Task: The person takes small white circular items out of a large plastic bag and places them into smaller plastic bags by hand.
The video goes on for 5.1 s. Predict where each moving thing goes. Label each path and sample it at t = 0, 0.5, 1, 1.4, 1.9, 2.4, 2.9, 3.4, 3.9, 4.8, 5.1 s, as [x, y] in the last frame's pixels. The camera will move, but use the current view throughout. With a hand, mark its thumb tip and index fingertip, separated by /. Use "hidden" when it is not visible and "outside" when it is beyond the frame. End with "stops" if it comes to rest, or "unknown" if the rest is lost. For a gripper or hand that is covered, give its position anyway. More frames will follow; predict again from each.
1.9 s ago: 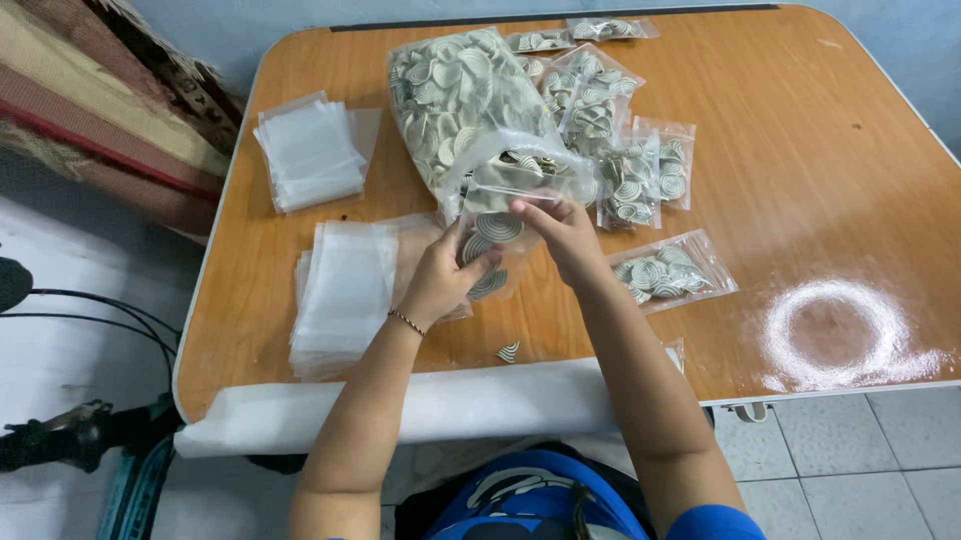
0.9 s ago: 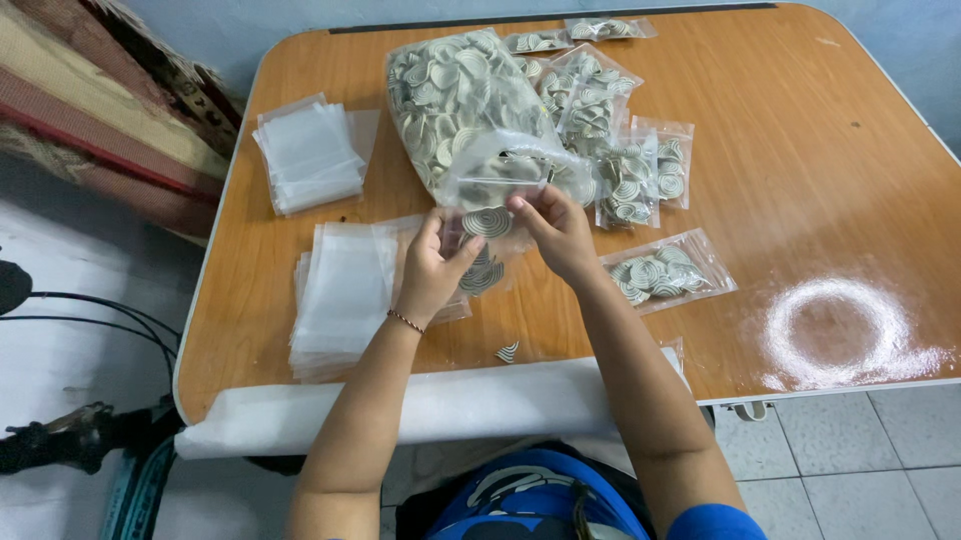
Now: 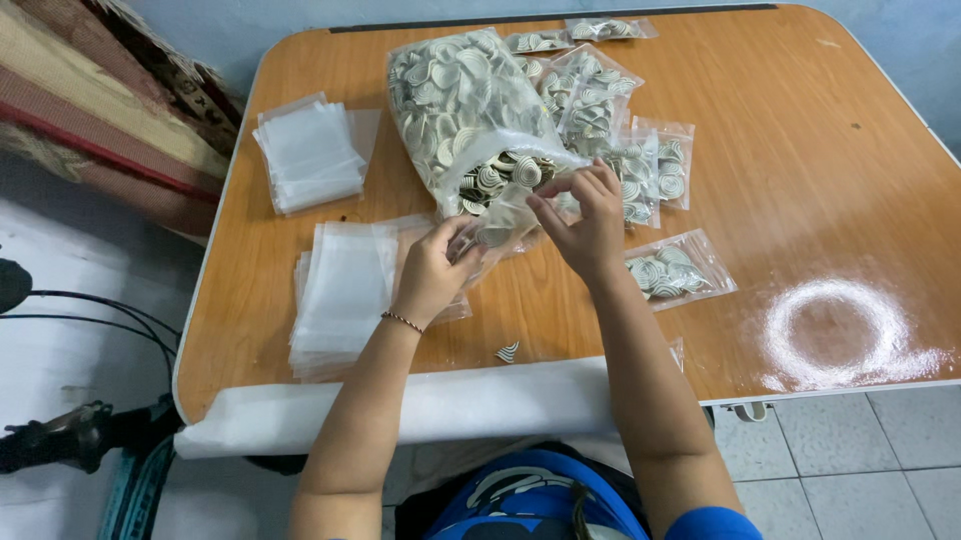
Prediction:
small clear zip bag of spiral chips: [483, 240] [484, 263] [486, 285] [475, 259] [476, 255] [474, 266] [477, 266] [478, 262] [486, 280] stops
left hand: [490, 249]/[479, 221] [484, 267]/[489, 241] [486, 296]/[494, 265] [472, 262]/[472, 237] [475, 261]/[471, 225] [472, 264]/[472, 251] [475, 261]/[474, 244] [477, 257]/[478, 234] [492, 296]/[496, 248] [492, 303]/[497, 266] [496, 302]/[500, 269]
right hand: [527, 198]/[542, 197] [539, 217]/[535, 222] [541, 254]/[535, 252] [539, 226]/[528, 220] [513, 235]/[523, 234] [504, 238]/[502, 246] [505, 252]/[510, 246] [504, 248]/[523, 242] [510, 253]/[513, 247] [518, 253]/[517, 266] [519, 252]/[507, 272]

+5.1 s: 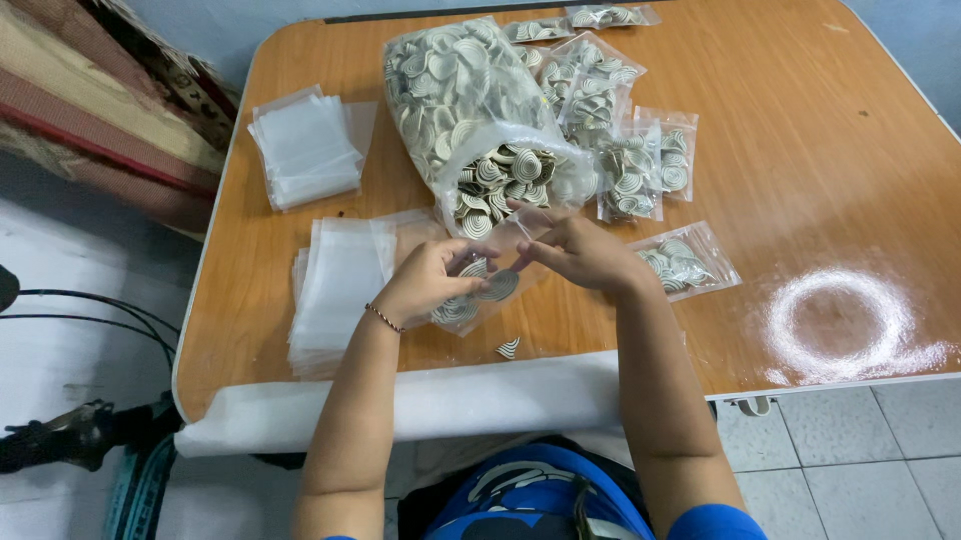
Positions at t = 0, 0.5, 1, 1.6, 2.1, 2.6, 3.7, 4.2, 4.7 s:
small clear zip bag of spiral chips: [488, 278] [483, 269] [460, 226] [413, 199] [425, 199] [430, 202] [437, 205] [441, 206] [446, 212]
left hand: [496, 297]/[500, 264] [502, 276]/[501, 244] [454, 241]/[453, 216] [413, 209]/[405, 186] [424, 210]/[416, 188] [429, 214]/[422, 191] [434, 215]/[427, 194] [436, 220]/[431, 196] [442, 224]/[437, 201]
right hand: [519, 247]/[507, 267] [516, 236]/[505, 239] [546, 195]/[527, 190] [516, 216]/[514, 208] [494, 241]/[492, 231] [507, 225]/[506, 220] [518, 212]/[519, 201] [528, 200]/[528, 188] [533, 189]/[535, 185]

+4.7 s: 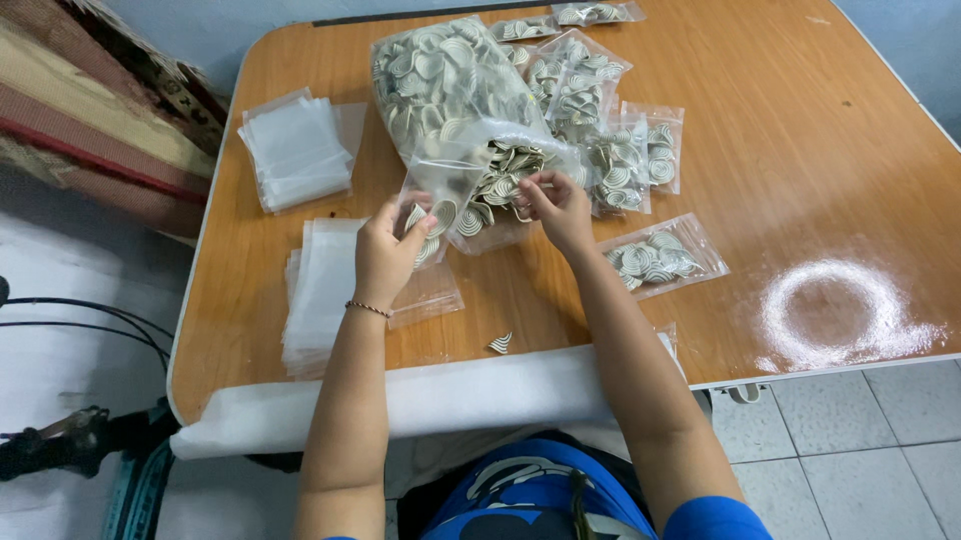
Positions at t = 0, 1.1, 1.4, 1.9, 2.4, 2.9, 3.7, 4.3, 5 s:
small clear zip bag of spiral chips: [435, 208] [459, 223] [464, 224] [463, 235] [465, 237] [462, 236] [464, 230] [474, 224] [477, 224]
round spiral-striped chip: [522, 195] [525, 174] [519, 177] [513, 186] [493, 191] [485, 199] [482, 204] stops
left hand: [432, 221]/[426, 198] [453, 244]/[449, 215] [453, 248]/[449, 222] [460, 250]/[455, 226] [456, 252]/[461, 220] [457, 240]/[462, 210] [466, 246]/[470, 216] [471, 228]/[463, 202] [482, 231]/[472, 205]
right hand: [522, 185]/[524, 180] [531, 181]/[537, 164] [530, 183]/[534, 167] [529, 184]/[523, 172] [511, 194]/[518, 179] [503, 203]/[507, 189] [507, 200]/[509, 193] [487, 213]/[488, 199] [493, 221]/[501, 217]

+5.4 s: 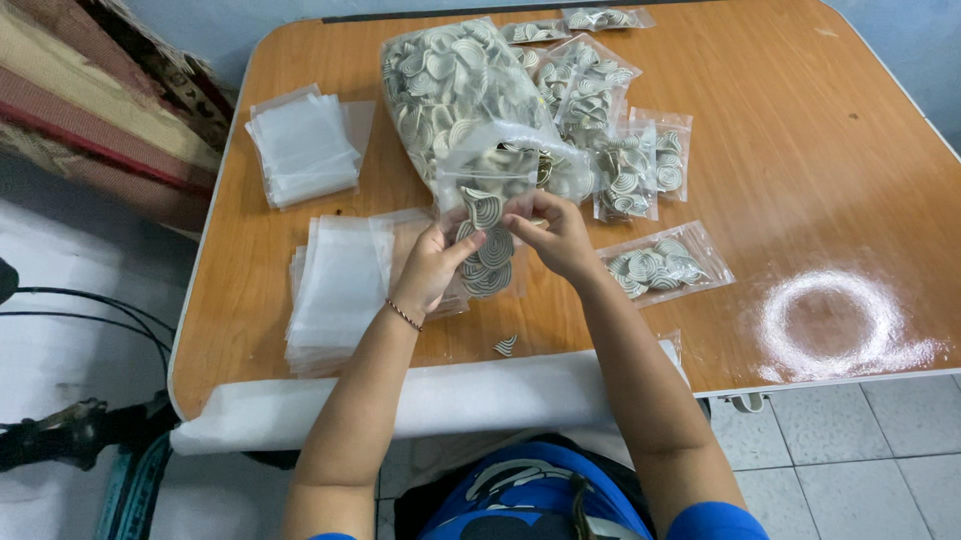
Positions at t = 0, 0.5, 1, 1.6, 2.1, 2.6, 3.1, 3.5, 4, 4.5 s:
small clear zip bag of spiral chips: [486, 225] [488, 226] [430, 188] [396, 181] [394, 179] [393, 179] [399, 182] [423, 187] [421, 192] [445, 209]
round spiral-striped chip: [480, 207] [481, 218] [422, 190] [385, 175] [382, 171] [381, 170] [389, 173] [405, 180] [397, 197] [434, 209]
round spiral-striped chip: hidden hidden hidden hidden hidden hidden hidden hidden [516, 202] [549, 171]
left hand: [490, 234]/[487, 211] [498, 241]/[491, 211] [446, 205]/[432, 187] [417, 191]/[392, 173] [402, 189]/[387, 176] [402, 190]/[386, 176] [409, 187]/[391, 174] [428, 195]/[418, 185] [431, 199]/[418, 186] [456, 221]/[447, 216]
right hand: [497, 219]/[504, 217] [498, 201]/[509, 214] [561, 171]/[535, 168] [510, 208]/[506, 204] [499, 232]/[500, 211] [496, 230]/[496, 202] [500, 234]/[492, 218] [508, 223]/[502, 212] [517, 201]/[517, 190] [557, 172]/[559, 151]

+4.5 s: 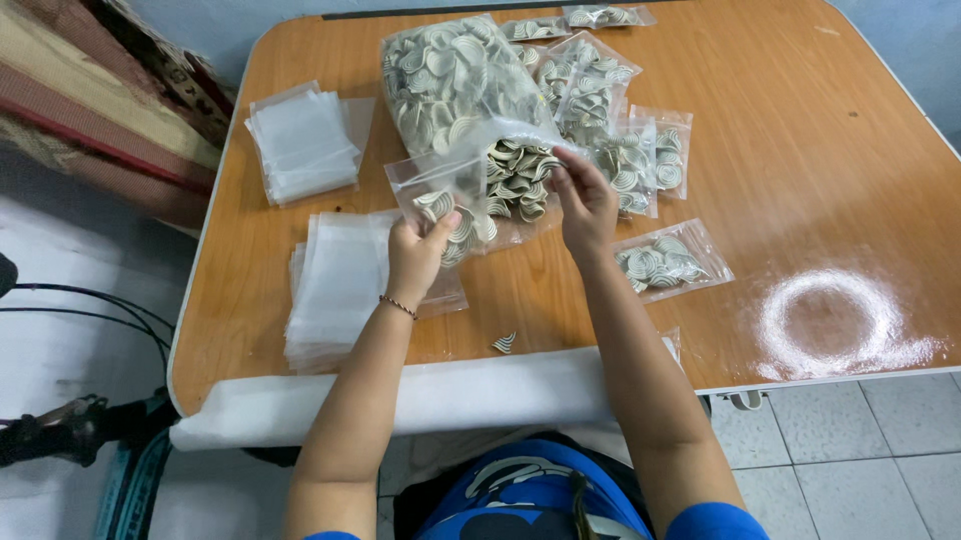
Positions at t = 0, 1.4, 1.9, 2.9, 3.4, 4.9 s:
small clear zip bag of spiral chips: [444, 206] [481, 232] [481, 234] [481, 233] [481, 233] [417, 197]
round spiral-striped chip: [550, 168] [547, 203] [547, 208] [525, 209] hidden hidden
left hand: [456, 218]/[447, 213] [488, 248]/[486, 229] [488, 236]/[477, 222] [488, 236]/[477, 220] [490, 236]/[479, 220] [428, 205]/[416, 190]
right hand: [557, 169]/[560, 147] [554, 201]/[560, 206] [552, 205]/[556, 206] [536, 202]/[534, 198] [536, 206]/[555, 205] [509, 214]/[504, 205]

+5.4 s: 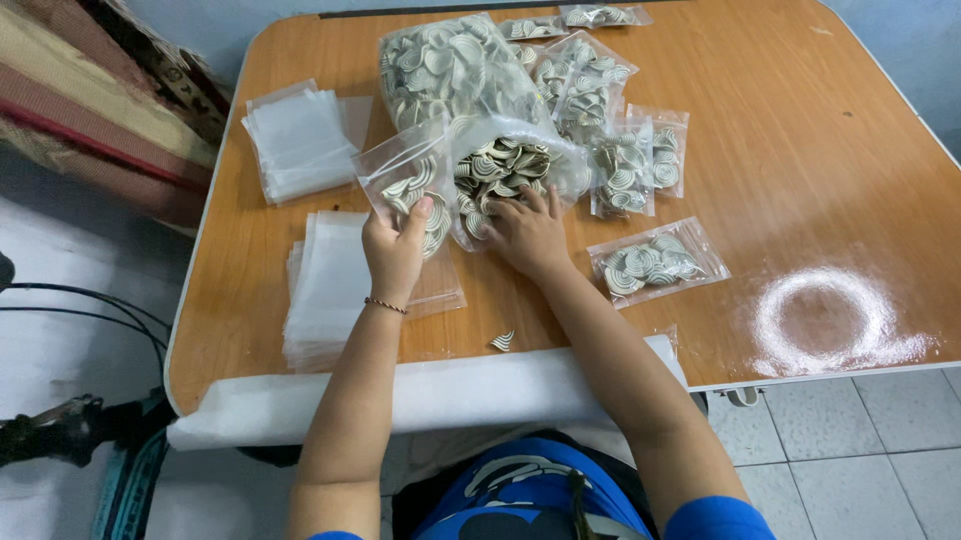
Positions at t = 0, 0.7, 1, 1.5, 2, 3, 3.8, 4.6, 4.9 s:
small clear zip bag of spiral chips: [411, 192] [423, 196] [434, 200] [455, 207] [476, 210] [482, 225] [482, 229] [484, 239] [486, 240]
round spiral-striped chip: hidden hidden hidden [506, 200] [554, 167] [545, 178] [514, 200] [503, 219] [503, 221]
left hand: [424, 201]/[410, 186] [438, 205]/[425, 193] [441, 211]/[428, 199] [454, 221]/[444, 211] [471, 239]/[457, 231] [479, 251]/[475, 239] [482, 248]/[477, 221] [494, 252]/[491, 232] [494, 256]/[491, 238]
right hand: [484, 229]/[490, 206] [489, 241]/[481, 218] [496, 242]/[484, 217] [504, 216]/[512, 198] [545, 179]/[571, 134] [537, 192]/[555, 157] [530, 204]/[520, 189] [523, 211]/[525, 201] [525, 213]/[523, 201]

